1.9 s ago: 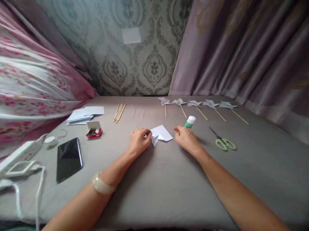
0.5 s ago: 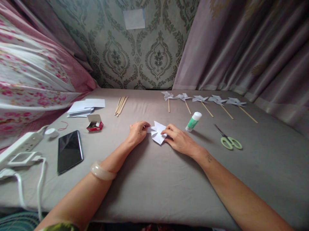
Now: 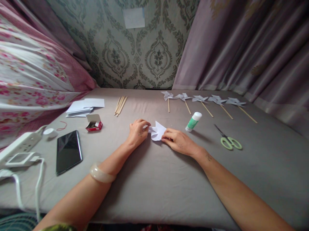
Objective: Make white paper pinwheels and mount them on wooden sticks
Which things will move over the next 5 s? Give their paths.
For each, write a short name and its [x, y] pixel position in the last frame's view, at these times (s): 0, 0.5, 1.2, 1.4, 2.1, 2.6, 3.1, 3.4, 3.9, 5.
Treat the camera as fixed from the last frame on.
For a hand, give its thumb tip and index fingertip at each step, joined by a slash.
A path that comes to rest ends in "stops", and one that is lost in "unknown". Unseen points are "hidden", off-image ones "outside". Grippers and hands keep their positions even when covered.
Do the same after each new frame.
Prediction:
left hand: [148, 127]/[151, 127] [155, 136]/[156, 136] [154, 136]/[156, 133] [154, 136]/[156, 132] [154, 137]/[156, 133] [154, 136]/[158, 133] [155, 137]/[159, 135] [155, 137]/[159, 135] [155, 137]/[159, 136] [154, 136]/[155, 134]
right hand: [163, 140]/[160, 142] [163, 140]/[163, 142] [163, 135]/[161, 136] [163, 135]/[160, 133] [163, 135]/[159, 134] [163, 135]/[159, 135] [163, 135]/[160, 135] [163, 135]/[160, 135] [163, 135]/[160, 135] [190, 119]/[188, 120]

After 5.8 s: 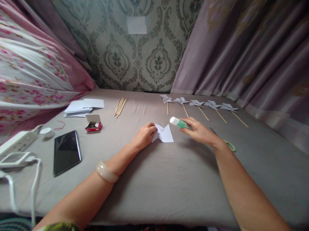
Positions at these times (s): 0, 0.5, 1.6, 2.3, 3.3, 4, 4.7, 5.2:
green and white glue stick: [179, 123] [168, 129] [161, 130] [165, 127] [199, 124] stops
left hand: [155, 132]/[158, 133] [154, 134]/[158, 134] [154, 133]/[158, 135] [155, 133]/[159, 135] [155, 137]/[158, 136] [160, 136]/[161, 138] stops
right hand: [181, 129]/[177, 123] [172, 129]/[168, 128] [162, 125]/[160, 129] [163, 128]/[167, 125] [192, 126]/[195, 124] [195, 130]/[195, 131] [165, 138]/[164, 141] [165, 137]/[165, 141]

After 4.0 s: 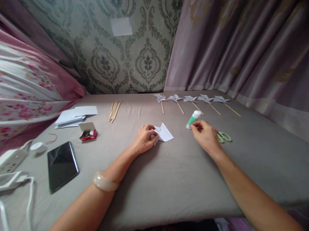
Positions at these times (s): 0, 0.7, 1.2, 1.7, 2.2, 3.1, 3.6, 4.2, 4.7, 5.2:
left hand: [157, 137]/[159, 138] [158, 136]/[158, 136] [156, 137]/[157, 137] [156, 138]/[158, 138] [157, 138]/[159, 139] [157, 138]/[160, 138] [157, 139]/[160, 139] [159, 140]/[159, 139] [164, 143]/[158, 142] [164, 144]/[159, 143]
right hand: [191, 126]/[191, 127] [163, 137]/[162, 140] [163, 137]/[163, 141] [162, 142]/[161, 143] [162, 138]/[161, 141] [163, 137]/[163, 140] [162, 137]/[163, 140] [163, 137]/[159, 136] [163, 137]/[160, 139] [164, 140]/[160, 139]

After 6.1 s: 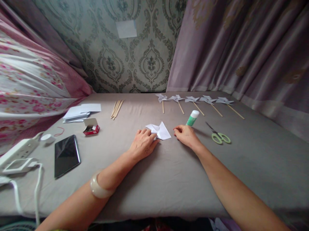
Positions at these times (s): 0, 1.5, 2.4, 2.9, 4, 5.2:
right hand: [175, 130]/[173, 130] [163, 143]/[161, 139] [161, 141]/[161, 142] [161, 139]/[161, 141] [162, 132]/[161, 134] [161, 132]/[161, 134]

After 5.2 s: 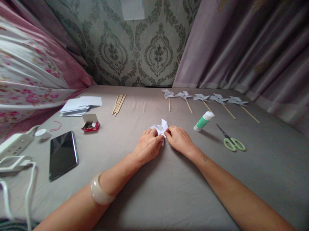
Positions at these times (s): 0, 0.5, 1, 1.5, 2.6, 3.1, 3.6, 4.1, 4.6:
left hand: [161, 142]/[164, 139] [161, 142]/[163, 139] [161, 141]/[163, 138] [161, 141]/[162, 140] [150, 127]/[151, 129] [133, 116]/[135, 118] [94, 120]/[97, 119] [80, 132]/[83, 131] unknown
right hand: [166, 132]/[166, 135] [167, 133]/[166, 135] [167, 134]/[163, 133] [166, 135]/[161, 135] [174, 130]/[166, 129] [220, 109]/[207, 126] [214, 120]/[209, 142] [142, 182]/[158, 186] [139, 183]/[154, 188]

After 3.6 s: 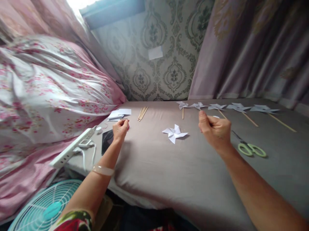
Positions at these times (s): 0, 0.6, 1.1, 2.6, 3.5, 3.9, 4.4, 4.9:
left hand: [128, 120]/[129, 121] [119, 128]/[120, 128] unknown
right hand: [200, 114]/[203, 132] [155, 158]/[167, 166] [153, 162]/[164, 170] [176, 130]/[175, 130] [177, 127]/[177, 127] [179, 127]/[178, 128] [182, 125]/[182, 126] [182, 126]/[182, 126]

